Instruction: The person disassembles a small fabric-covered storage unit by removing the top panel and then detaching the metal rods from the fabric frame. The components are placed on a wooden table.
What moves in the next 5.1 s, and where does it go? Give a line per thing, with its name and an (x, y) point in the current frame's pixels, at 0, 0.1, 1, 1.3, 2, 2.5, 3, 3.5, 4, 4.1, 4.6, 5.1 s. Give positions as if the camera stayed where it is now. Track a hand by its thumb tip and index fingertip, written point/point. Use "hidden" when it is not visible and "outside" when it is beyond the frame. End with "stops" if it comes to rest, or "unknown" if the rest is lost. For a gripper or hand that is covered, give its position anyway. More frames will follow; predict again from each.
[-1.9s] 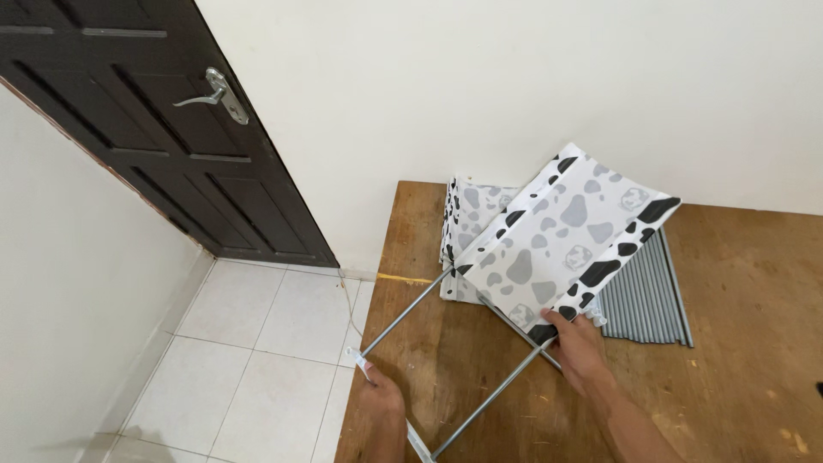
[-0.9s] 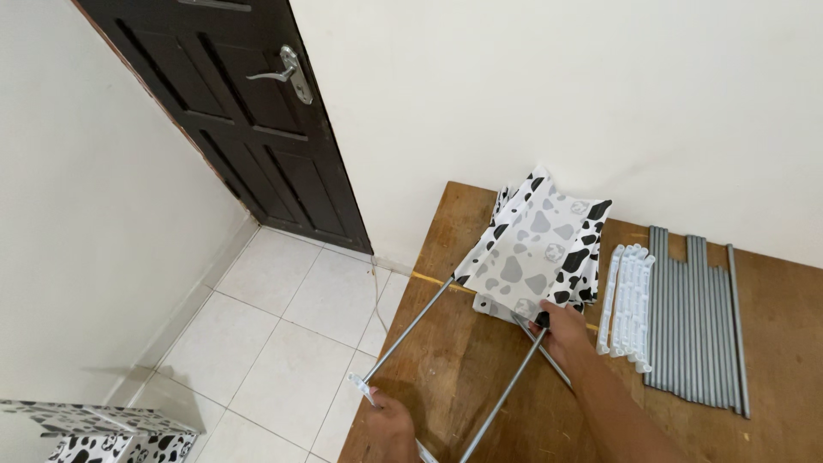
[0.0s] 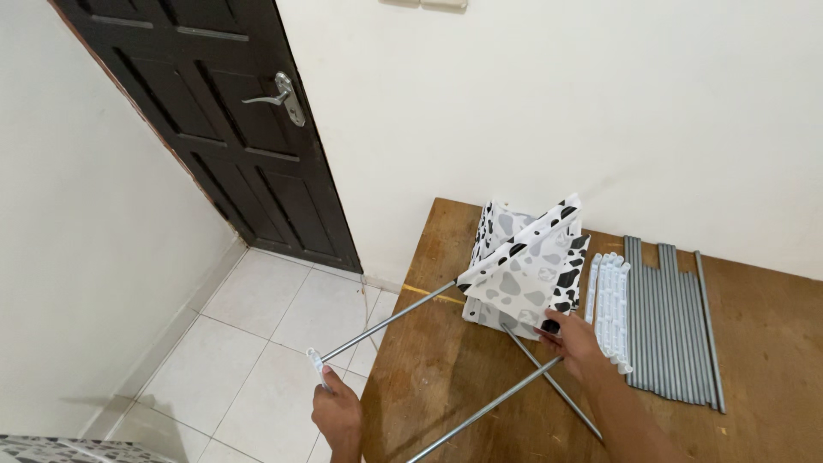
cow-print fabric shelf panel: (525, 270) (527, 275) (587, 271) (580, 258) (534, 246) (538, 234) (527, 286) (520, 273) (515, 276) stops
white plastic connector bar: (337, 409) (335, 404) (321, 384) (305, 397) (277, 342) (278, 333) (285, 324) (288, 321) (301, 321) (300, 321) (302, 323) (326, 322)
gray metal rod: (415, 305) (413, 302) (418, 302) (388, 304) (389, 283) (391, 285) (401, 286) (406, 286) (420, 286) (421, 286) (424, 293) (445, 297)
gray metal rod: (482, 413) (480, 413) (461, 439) (443, 430) (398, 419) (391, 417) hidden hidden hidden hidden hidden hidden
left hand: (328, 369)/(343, 395) (327, 364)/(343, 389) (317, 347)/(331, 377) (301, 361)/(317, 389) (283, 300)/(291, 332) (284, 291)/(287, 330) (292, 287)/(294, 325) (296, 286)/(300, 323) (308, 284)/(311, 315) (309, 284)/(312, 314) (311, 287)/(312, 320) (333, 284)/(335, 312)
right hand: (549, 312)/(546, 317) (545, 316)/(542, 326) (592, 268)/(586, 257) (615, 238)/(617, 240) (581, 227)/(579, 230) (568, 214)/(558, 209) (564, 266)/(558, 263) (554, 251)/(553, 246) (520, 327)/(521, 302) (510, 343)/(509, 317) (510, 340)/(512, 316) (571, 282)/(565, 281)

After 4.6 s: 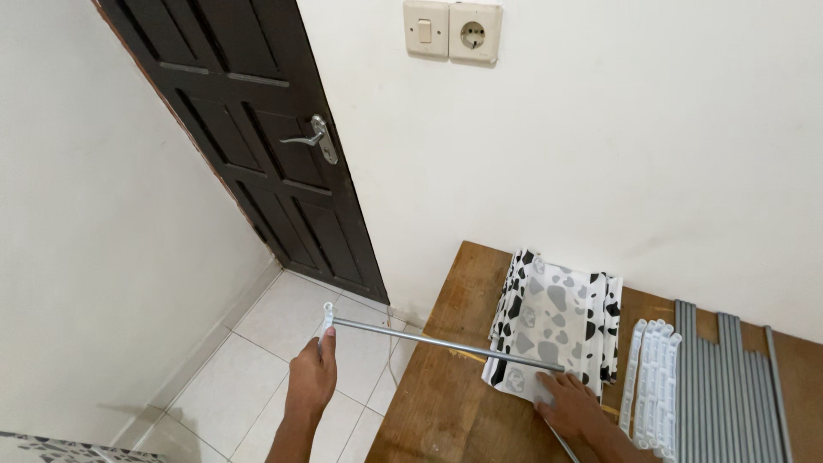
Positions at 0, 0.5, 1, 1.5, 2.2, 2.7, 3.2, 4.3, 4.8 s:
white plastic connector bar: (319, 367) (343, 368) (393, 354) (363, 344) (371, 325) (397, 321) (420, 313) (496, 441) (521, 398)
gray metal rod: (449, 345) (471, 352) (547, 380) (554, 387) outside (513, 442) outside outside (526, 435)
gray metal rod: hidden hidden outside outside outside (509, 444) outside outside (525, 443)
gray metal rod: (570, 453) (570, 453) (570, 453) (570, 453) (570, 453) (570, 453) (570, 453) outside (532, 440)
left hand: (332, 329)/(330, 363) (354, 329)/(354, 357) (409, 314)/(404, 337) (376, 302)/(379, 330) (390, 298)/(384, 326) (401, 316)/(396, 352) (420, 312)/(416, 341) (506, 454)/outside (537, 421)/(542, 439)
right hand: (540, 401)/(543, 372) (614, 350)/(606, 347) (501, 358)/(517, 368) (507, 368)/(525, 376) (454, 459)/outside (481, 453)/(502, 448) (493, 460)/outside outside outside

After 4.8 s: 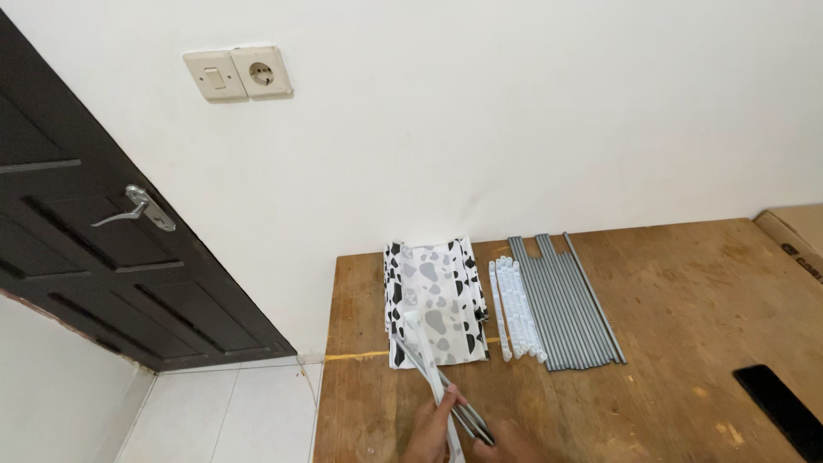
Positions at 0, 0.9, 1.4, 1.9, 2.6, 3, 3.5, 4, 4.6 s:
white plastic connector bar: (433, 376) (458, 334) (512, 342) (503, 320) (510, 308) stops
gray metal rod: (453, 404) (472, 412) (459, 402) (469, 374) (476, 364) (531, 354) (603, 335) (635, 337) (649, 340)
gray metal rod: (454, 412) (466, 413) (457, 397) (467, 375) (475, 358) (537, 355) (622, 339) (657, 341) (662, 336)
gray metal rod: (459, 406) (477, 418) (479, 417) (487, 380) (496, 367) (547, 350) (635, 327) (673, 334) (678, 330)
left hand: (452, 387)/(463, 400) (473, 337)/(480, 361) (479, 328)/(478, 365) (482, 320)/(488, 348) (490, 320)/(496, 339) (536, 318)/(537, 300) (604, 326)/(610, 333) (642, 330)/(649, 340) (654, 331)/(662, 342)
right hand: (482, 444)/(485, 439) (473, 437)/(479, 399) (520, 393)/(521, 383) (506, 380)/(509, 371) (505, 345)/(503, 350) (536, 388)/(531, 391) (618, 350)/(602, 360) (653, 343)/(633, 360) (659, 346)/(640, 360)

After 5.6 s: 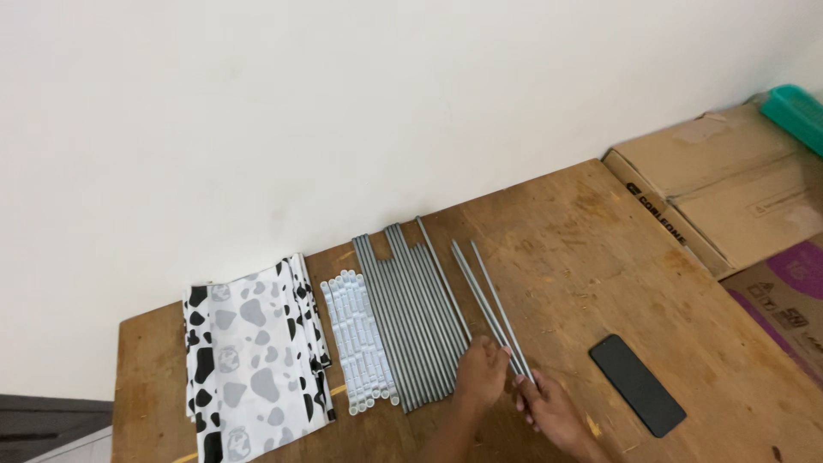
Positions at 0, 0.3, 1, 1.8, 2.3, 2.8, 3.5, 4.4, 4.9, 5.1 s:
gray metal rod: (502, 341) (485, 340) (457, 301) (449, 303) (449, 303) (449, 303) (449, 303) hidden hidden hidden
gray metal rod: (507, 340) (490, 338) (462, 302) (452, 299) (452, 299) (452, 299) (452, 299) hidden hidden hidden
gray metal rod: (516, 345) (496, 339) (469, 303) (457, 298) (457, 298) (457, 298) (457, 298) hidden hidden hidden
left hand: (502, 350)/(488, 348) (489, 385)/(478, 361) (493, 393)/(477, 364) (487, 402)/(479, 361) (469, 398)/(457, 356) (412, 419)/(400, 377) outside outside outside outside
right hand: (522, 378)/(516, 389) (493, 357)/(494, 363) (479, 335)/(481, 328) (494, 346)/(480, 316) (498, 352)/(488, 315) (490, 354)/(485, 325) (483, 377)/(496, 350) outside outside outside

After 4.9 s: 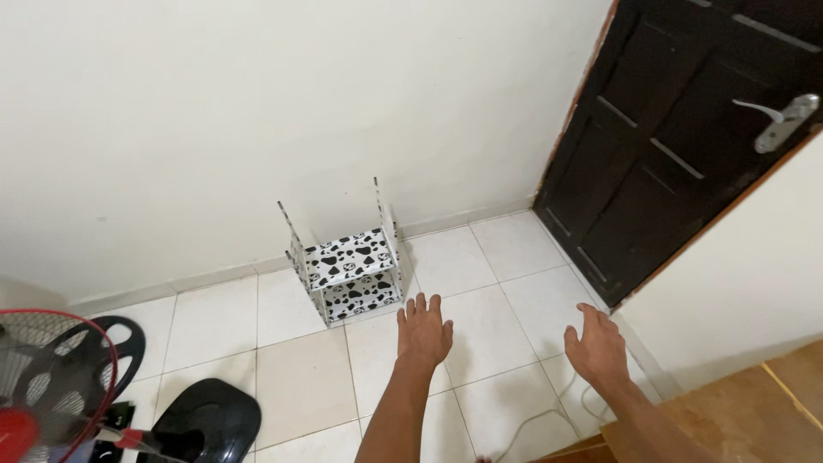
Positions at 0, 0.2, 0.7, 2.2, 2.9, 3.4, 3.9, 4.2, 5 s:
cow-print fabric side panel: (387, 229) (387, 229) (387, 229) (387, 229) (387, 201) (389, 204) (395, 204) stops
cow-print fabric side panel: (297, 255) (297, 255) (297, 255) (297, 255) (278, 219) (282, 223) stops
left hand: (448, 324)/(433, 297) (416, 319)/(399, 294) (360, 305)/(340, 289) (275, 241)/(255, 232) (266, 211)/(260, 206) (265, 223)/(261, 219) (265, 209)/(261, 215) stops
right hand: (570, 330)/(582, 306) (535, 313)/(546, 290) (463, 272)/(468, 256) (377, 214)/(387, 199) (376, 197)/(383, 199) (382, 201)/(389, 204) (384, 192)/(392, 195) (377, 179)/(388, 180) (381, 181)/(385, 185)

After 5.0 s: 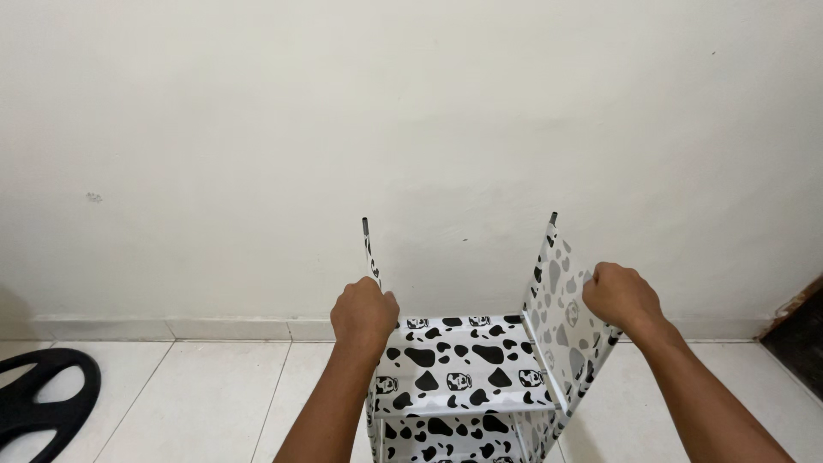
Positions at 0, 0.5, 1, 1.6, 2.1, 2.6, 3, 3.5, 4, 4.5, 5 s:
cow-print fabric side panel: (570, 318) (575, 295) (619, 231) (548, 243) (470, 265) (466, 339) (460, 358) (458, 361) (442, 360) stops
cow-print fabric side panel: (379, 306) (375, 304) (379, 303) (384, 300) (384, 300) (381, 295) (379, 294) (379, 296) (376, 300) (375, 298) (379, 286)
left hand: (389, 296)/(379, 309) (393, 297)/(381, 308) (396, 296)/(387, 309) (398, 296)/(391, 306) (399, 297)/(393, 306) (401, 293)/(393, 303) (402, 293)/(393, 305) (402, 291)/(391, 301) (373, 278)/(366, 283) (394, 315)/(367, 306) (395, 315)/(371, 304)
right hand: (597, 286)/(597, 292) (610, 260)/(608, 263) (647, 174)/(656, 176) (550, 160)/(556, 158) (507, 231)/(509, 231) (491, 362)/(484, 355) (495, 397)/(486, 396) (481, 374)/(482, 369) (375, 265)/(395, 285) (382, 274)/(397, 284) (388, 260)/(393, 272)

